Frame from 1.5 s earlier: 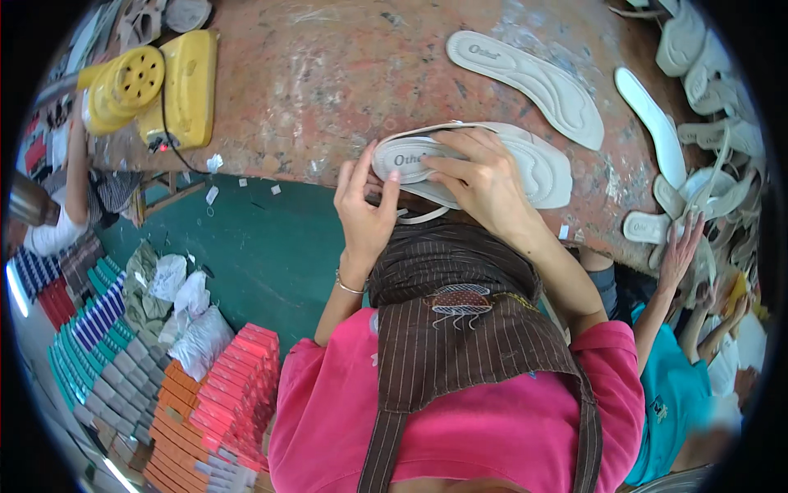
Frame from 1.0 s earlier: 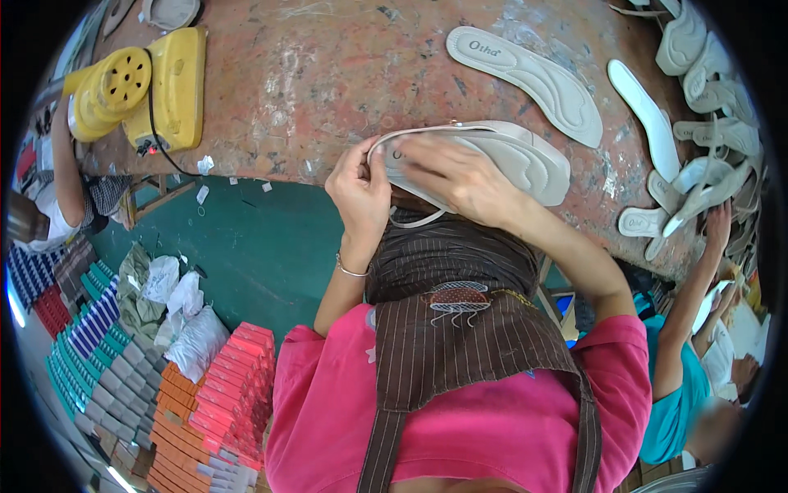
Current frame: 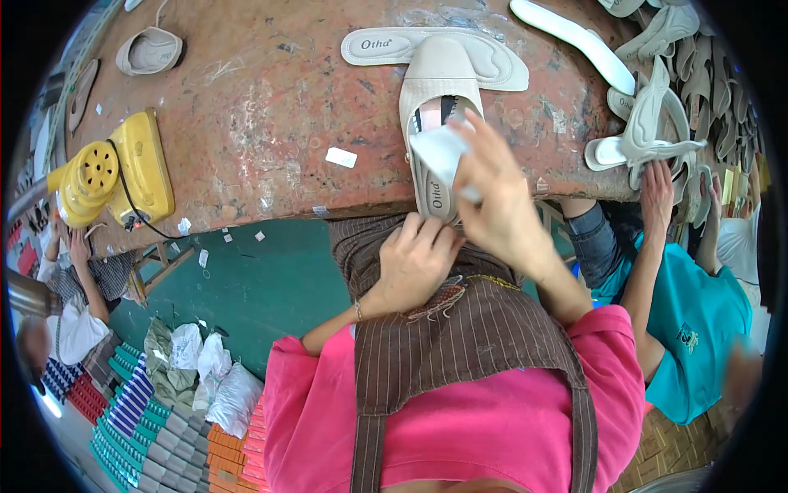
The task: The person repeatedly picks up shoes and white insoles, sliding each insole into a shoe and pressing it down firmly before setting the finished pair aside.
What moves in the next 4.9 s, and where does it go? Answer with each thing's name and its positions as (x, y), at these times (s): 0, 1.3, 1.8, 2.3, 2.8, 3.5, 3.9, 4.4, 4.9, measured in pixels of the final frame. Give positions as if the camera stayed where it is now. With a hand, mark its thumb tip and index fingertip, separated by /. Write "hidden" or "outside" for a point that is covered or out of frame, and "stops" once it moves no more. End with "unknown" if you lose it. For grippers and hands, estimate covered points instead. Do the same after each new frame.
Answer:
beige flat shoe with strap: (441, 111) (449, 110) (446, 106) (84, 104) (99, 91) stops
beige Otha insole: (441, 158) (449, 141) (443, 119) (77, 77) hidden hidden hidden hidden hidden
beige Otha insole: (474, 54) (474, 54) (447, 41) (442, 58) (506, 45) (506, 45) (506, 45) (506, 45) hidden
left hand: (455, 243)/(442, 234) (454, 238)/(450, 203) (470, 196)/(458, 186) (123, 67)/(108, 64) outside unknown
right hand: (467, 179)/(460, 168) (428, 124)/(434, 100) (500, 60)/(487, 40) (434, 79)/(444, 31) (683, 75)/(678, 66) unknown

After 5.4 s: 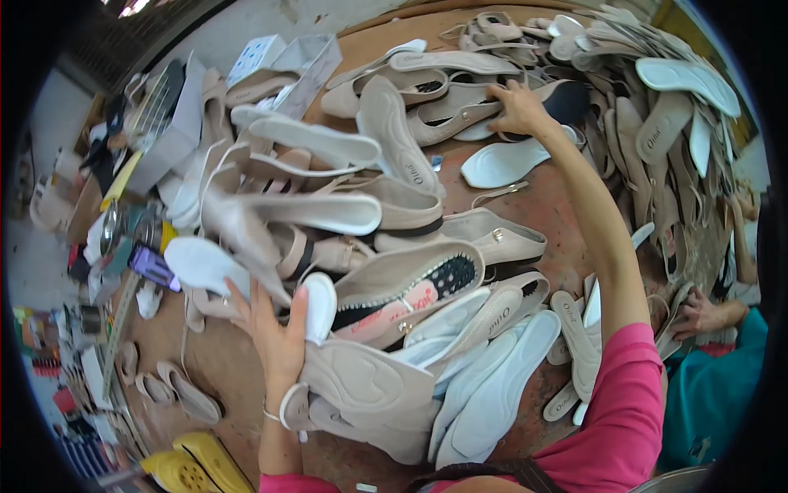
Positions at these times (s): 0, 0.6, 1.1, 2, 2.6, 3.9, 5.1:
heap of insoles and shoes: (369, 308) (365, 360) (376, 380) (385, 350) (385, 350) (385, 350) hidden
beige flat shoe with strap: hidden hidden hidden (329, 385) (344, 429) (368, 455) (397, 478)
beige Otha insole with white underside: hidden hidden (495, 449) (607, 386) (589, 453) (533, 463) outside
beige Otha insole with white underside: hidden hidden hidden (262, 447) (312, 460) stops
white insole: hidden hidden (290, 378) (274, 380) (274, 397) stops
left hand: (303, 293)/(256, 269) (317, 391)/(298, 349) (366, 433)/(325, 407) (300, 449)/(268, 440) (368, 455)/(357, 441) (394, 457)/(358, 452) (372, 487)/(351, 479)
right hand: (491, 128)/(494, 94) (415, 249)/(414, 217) (393, 420)/(371, 411) (595, 368)/(586, 348) (582, 437)/(596, 384) (569, 429)/(545, 389) (397, 484)/(378, 482)

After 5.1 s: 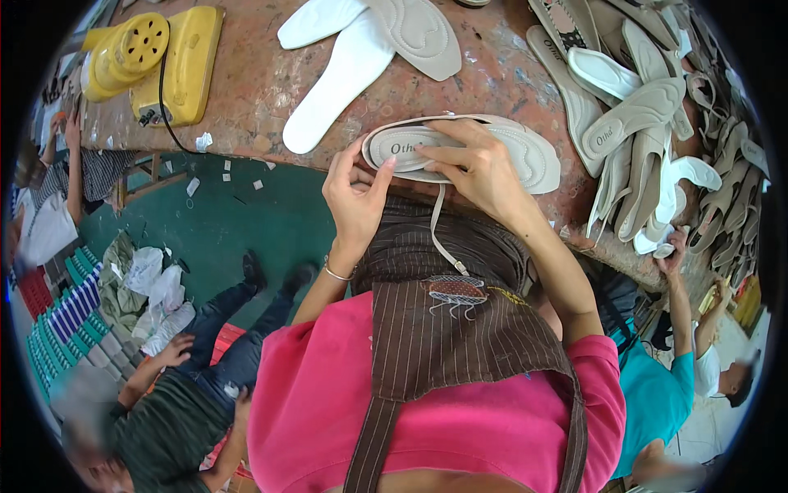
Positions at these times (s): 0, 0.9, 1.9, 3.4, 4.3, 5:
beige flat shoe with strap: (456, 150) (454, 154) (500, 121) (497, 109) (242, 71) (242, 71)
beige Otha insole with white underside: (465, 154) (460, 153) (500, 172) (493, 136) (243, 89) (243, 89)
beige Otha insole with white underside: (412, 27) (412, 27) (412, 27) (412, 27) (423, 20) (607, 207)
beige Otha insole with white underside: (337, 84) (337, 84) (337, 84) (337, 84) (379, 50) (343, 55)
white insole: (320, 17) (320, 17) (320, 17) (320, 17) (347, 25) outside
left hand: (390, 162)/(367, 137) (382, 144)/(375, 143) (476, 234)/(476, 213) (495, 198)/(495, 175) (389, 77)/(360, 20) (640, 2)/outside
right hand: (437, 167)/(422, 146) (432, 175)/(410, 156) (498, 189)/(499, 165) (495, 120)/(489, 95) (436, 23)/outside (639, 193)/(622, 153)

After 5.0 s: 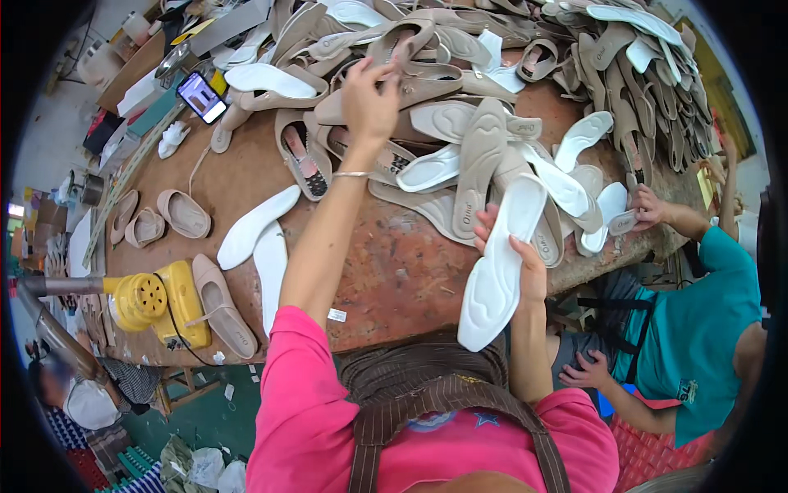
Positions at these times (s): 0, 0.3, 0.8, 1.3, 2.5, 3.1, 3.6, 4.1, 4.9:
beige flat shoe with strap: (396, 47) (402, 230) (386, 291) (390, 292) (391, 296) (387, 288) (388, 251) (394, 250) (395, 245)
beige Otha insole with white underside: (502, 261) (535, 249) (397, 288) (391, 294) (392, 294) (391, 286) (390, 290) (385, 260) (405, 252)
left hand: (408, 85)/(393, 67) (347, 283)/(356, 274) (344, 320)/(317, 304) (341, 314)/(325, 304) (340, 307)/(331, 307) (324, 304)/(325, 308) (425, 337)/(412, 314) (424, 341)/(413, 313) (427, 325)/(407, 298)
right hand: (518, 228)/(492, 209) (576, 217)/(535, 190) (370, 316)/(358, 303) (366, 315)/(356, 301) (369, 314)/(356, 300) (386, 304)/(376, 295) (406, 305)/(395, 292) (384, 294)/(379, 263) (393, 254)/(390, 243)

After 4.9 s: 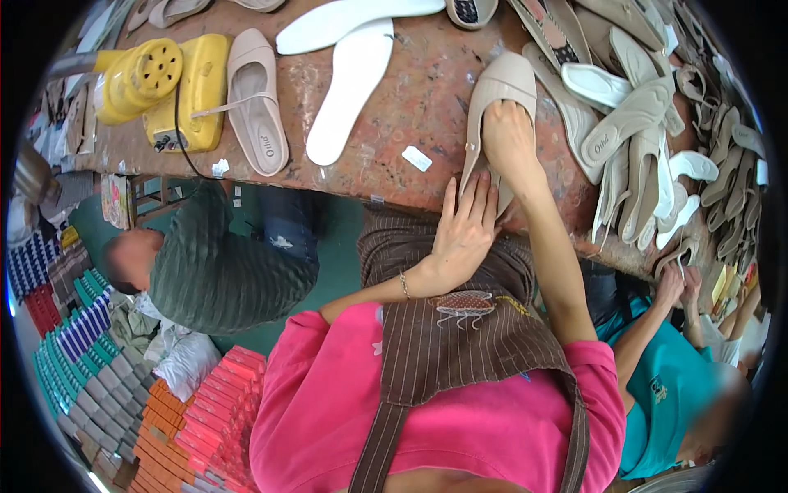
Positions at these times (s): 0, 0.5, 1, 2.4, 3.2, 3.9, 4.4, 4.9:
beige flat shoe with strap: (500, 123) (223, 57) (244, 80) (267, 96) stops
beige Otha insole with white underside: (502, 136) (229, 49) (245, 107) (246, 115) stops
beige flat shoe with strap: (470, 11) (470, 11) (470, 11) (461, 172) (462, 173) (492, 135) (494, 136) (494, 128)
beige Otha insole with white underside: (350, 90) (350, 90) (485, 79) (473, 174) (469, 175) (487, 189) (493, 159) (493, 150)
left hand: (493, 225)/(491, 186) (289, 116)/(275, 107) (270, 113)/(243, 105) (400, 176)/(376, 150) (378, 151)/(379, 154) (476, 254)/(481, 223) (472, 244)/(481, 214) (474, 239)/(483, 206)
right hand: (492, 131)/(493, 118) (471, 118)/(444, 96) (481, 103)/(482, 77) (435, 184)/(430, 166) (440, 197)/(423, 174) (475, 213)/(481, 166) (481, 140)/(490, 118) (478, 131)/(490, 113)

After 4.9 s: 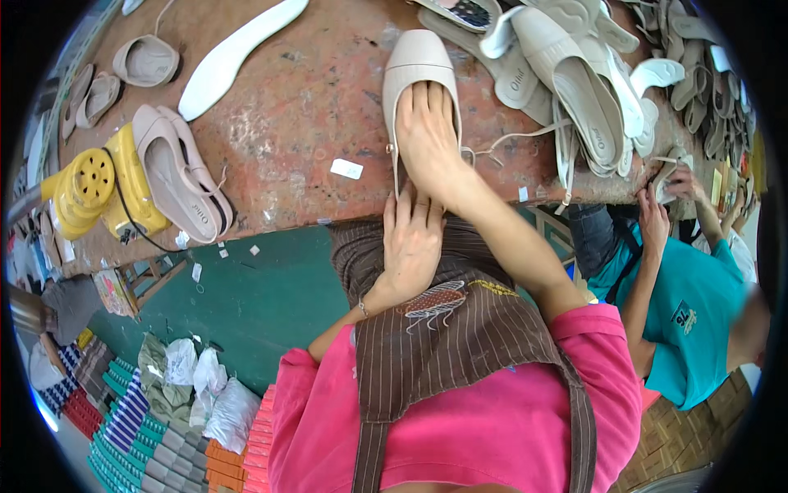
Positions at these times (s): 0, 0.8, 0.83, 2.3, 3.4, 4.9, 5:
beige flat shoe with strap: (203, 170) (203, 170) (203, 170) (203, 170) (182, 153) (152, 69) (80, 81)
beige flat shoe with strap: (172, 174) (172, 174) (172, 174) (172, 174) (154, 168) (107, 103) (55, 122)
beige flat shoe with strap: (421, 105) (412, 99) (406, 99) (160, 175) (144, 179) (95, 127) (46, 142)
beige Otha insole with white underside: (424, 129) (405, 111) (396, 109) (166, 190) (150, 195) hidden hidden
cream woven flat shoe: (573, 89) (570, 89) (574, 90) (401, 168) (393, 112) (388, 120) (383, 123)
cream woven flat shoe: hidden (583, 139) (586, 141) (400, 75) (421, 116) (413, 105) (408, 108)
left hand: (439, 224)/(436, 188) (425, 150)/(414, 120) (418, 150)/(408, 126) (342, 159)/(381, 125) (184, 195)/(151, 221) (115, 154)/(124, 132) (71, 154)/(79, 132)
right hand: (404, 114)/(410, 91) (613, 118)/(616, 117) (617, 119)/(620, 118) (429, 166)/(410, 140) (442, 154)/(438, 134) (436, 155)/(435, 133) (435, 158)/(433, 136)

